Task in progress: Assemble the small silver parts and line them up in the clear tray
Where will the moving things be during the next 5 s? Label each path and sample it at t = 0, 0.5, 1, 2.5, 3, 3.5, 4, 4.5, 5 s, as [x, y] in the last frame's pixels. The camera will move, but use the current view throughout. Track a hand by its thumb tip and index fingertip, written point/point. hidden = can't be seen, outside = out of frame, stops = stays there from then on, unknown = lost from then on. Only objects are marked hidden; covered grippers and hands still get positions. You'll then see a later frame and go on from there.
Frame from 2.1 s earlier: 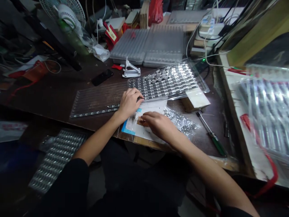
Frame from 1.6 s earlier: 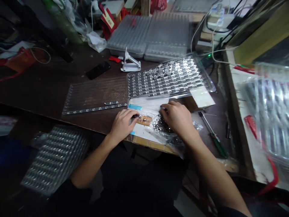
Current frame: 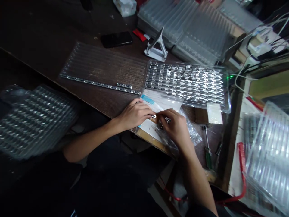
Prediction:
slim silver metal part: [151, 116] [148, 112] [156, 117] [131, 79] [129, 83] hidden hidden hidden hidden
slim silver metal part: hidden hidden hidden hidden hidden [162, 89] [154, 104] [151, 114] [152, 116]
left hand: [152, 116]/[154, 116] [150, 113]/[150, 111] [161, 118]/[160, 117] [133, 81]/[134, 80] [132, 84]/[132, 85] [163, 92]/[164, 90] [157, 105]/[158, 105] [155, 117]/[156, 114] [153, 114]/[156, 114]
right hand: [161, 115]/[157, 115] [154, 118]/[149, 116] [170, 127]/[168, 130] [157, 120]/[150, 119] [168, 128]/[165, 125] unknown

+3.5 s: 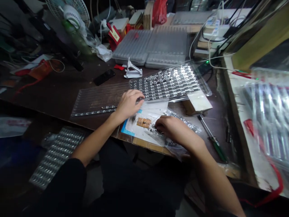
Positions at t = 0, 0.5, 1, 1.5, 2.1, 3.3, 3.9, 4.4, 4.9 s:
slim silver metal part: [140, 99] [138, 113] [139, 122] [140, 123] [133, 119] [135, 117] [120, 104] hidden hidden
slim silver metal part: hidden hidden hidden hidden hidden hidden hidden [137, 100] [147, 105]
left hand: [142, 101]/[143, 99] [141, 113]/[142, 112] [142, 123]/[143, 120] [140, 121]/[143, 120] [135, 119]/[137, 118] [138, 117]/[139, 116] [123, 103]/[125, 104] [139, 101]/[141, 100] [148, 107]/[149, 106]

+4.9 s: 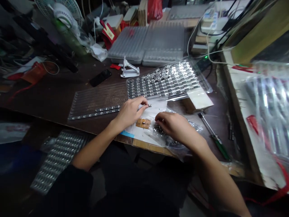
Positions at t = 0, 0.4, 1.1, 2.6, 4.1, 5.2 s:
slim silver metal part: [145, 105] [138, 121] [138, 124] [145, 123] [118, 105] hidden
left hand: [146, 107]/[148, 107] [140, 121]/[141, 119] [141, 123]/[144, 122] [148, 123]/[147, 123] [122, 104]/[122, 106] [149, 106]/[150, 105]
right hand: [158, 122]/[156, 123] [155, 119]/[151, 121] [151, 123]/[146, 124] [155, 126]/[154, 128] [151, 120]/[145, 120] [160, 123]/[159, 127]

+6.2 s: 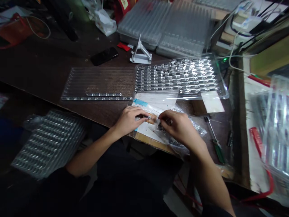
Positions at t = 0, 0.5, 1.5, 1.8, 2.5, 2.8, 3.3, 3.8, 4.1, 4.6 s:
slim silver metal part: [144, 117] [140, 111] [152, 117] [151, 117] [135, 109] [121, 92] [122, 92] hidden hidden hidden
slim silver metal part: hidden hidden hidden hidden hidden hidden hidden hidden [183, 88] [145, 109]
left hand: [148, 117]/[148, 116] [145, 112]/[145, 112] [155, 117]/[155, 117] [154, 117]/[154, 118] [137, 111]/[137, 106] [125, 93]/[127, 91] [127, 91]/[127, 93] [143, 94]/[145, 93] [183, 90]/[185, 88] [148, 110]/[151, 109]
right hand: [162, 120]/[157, 119] [154, 116]/[149, 116] [163, 126]/[162, 128] [164, 122]/[159, 124] [151, 119]/[147, 119] [151, 119]/[146, 119] [152, 120]/[146, 118] [169, 126]/[165, 127] [169, 124]/[164, 126] [165, 118]/[161, 119]

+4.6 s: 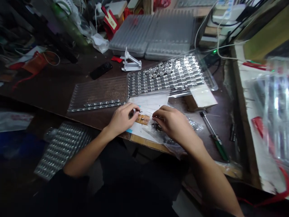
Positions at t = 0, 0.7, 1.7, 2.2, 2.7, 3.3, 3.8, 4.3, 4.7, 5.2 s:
slim silver metal part: [136, 112] [137, 119] [132, 113] [135, 116] [143, 119] [139, 114] [115, 102] [116, 99] hidden hidden
left hand: [139, 112]/[141, 111] [138, 118]/[141, 117] [133, 114]/[135, 113] [137, 116]/[137, 115] [146, 119]/[146, 118] [140, 115]/[141, 115] [117, 102]/[119, 99] [119, 99]/[120, 100] [150, 90]/[152, 89] [170, 92]/[171, 92]
right hand: [155, 117]/[152, 118] [148, 118]/[144, 119] [143, 118]/[140, 119] [141, 121]/[140, 120] [154, 125]/[153, 128] [155, 114]/[150, 115] [143, 120]/[139, 121] [154, 119]/[152, 119] [159, 124]/[155, 128] [160, 120]/[150, 119]

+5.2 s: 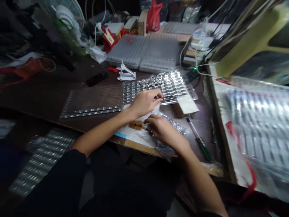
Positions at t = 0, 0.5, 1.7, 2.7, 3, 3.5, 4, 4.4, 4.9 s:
slim silver metal part: [159, 98] [130, 121] [129, 122] [137, 124] [137, 124] [125, 124] [113, 106] [112, 105] [114, 106]
left hand: [159, 101]/[160, 100] [133, 122]/[133, 120] [130, 122]/[131, 122] [138, 125]/[138, 125] [139, 125]/[137, 124] [128, 124]/[126, 118] [116, 106]/[118, 105] stops
right hand: [151, 125]/[142, 125] [148, 120]/[140, 121] [139, 122]/[134, 123] [147, 129]/[147, 131] [147, 123]/[144, 124] [136, 125]/[133, 126] [136, 124]/[133, 122] [139, 123]/[136, 123] [139, 123]/[135, 124]

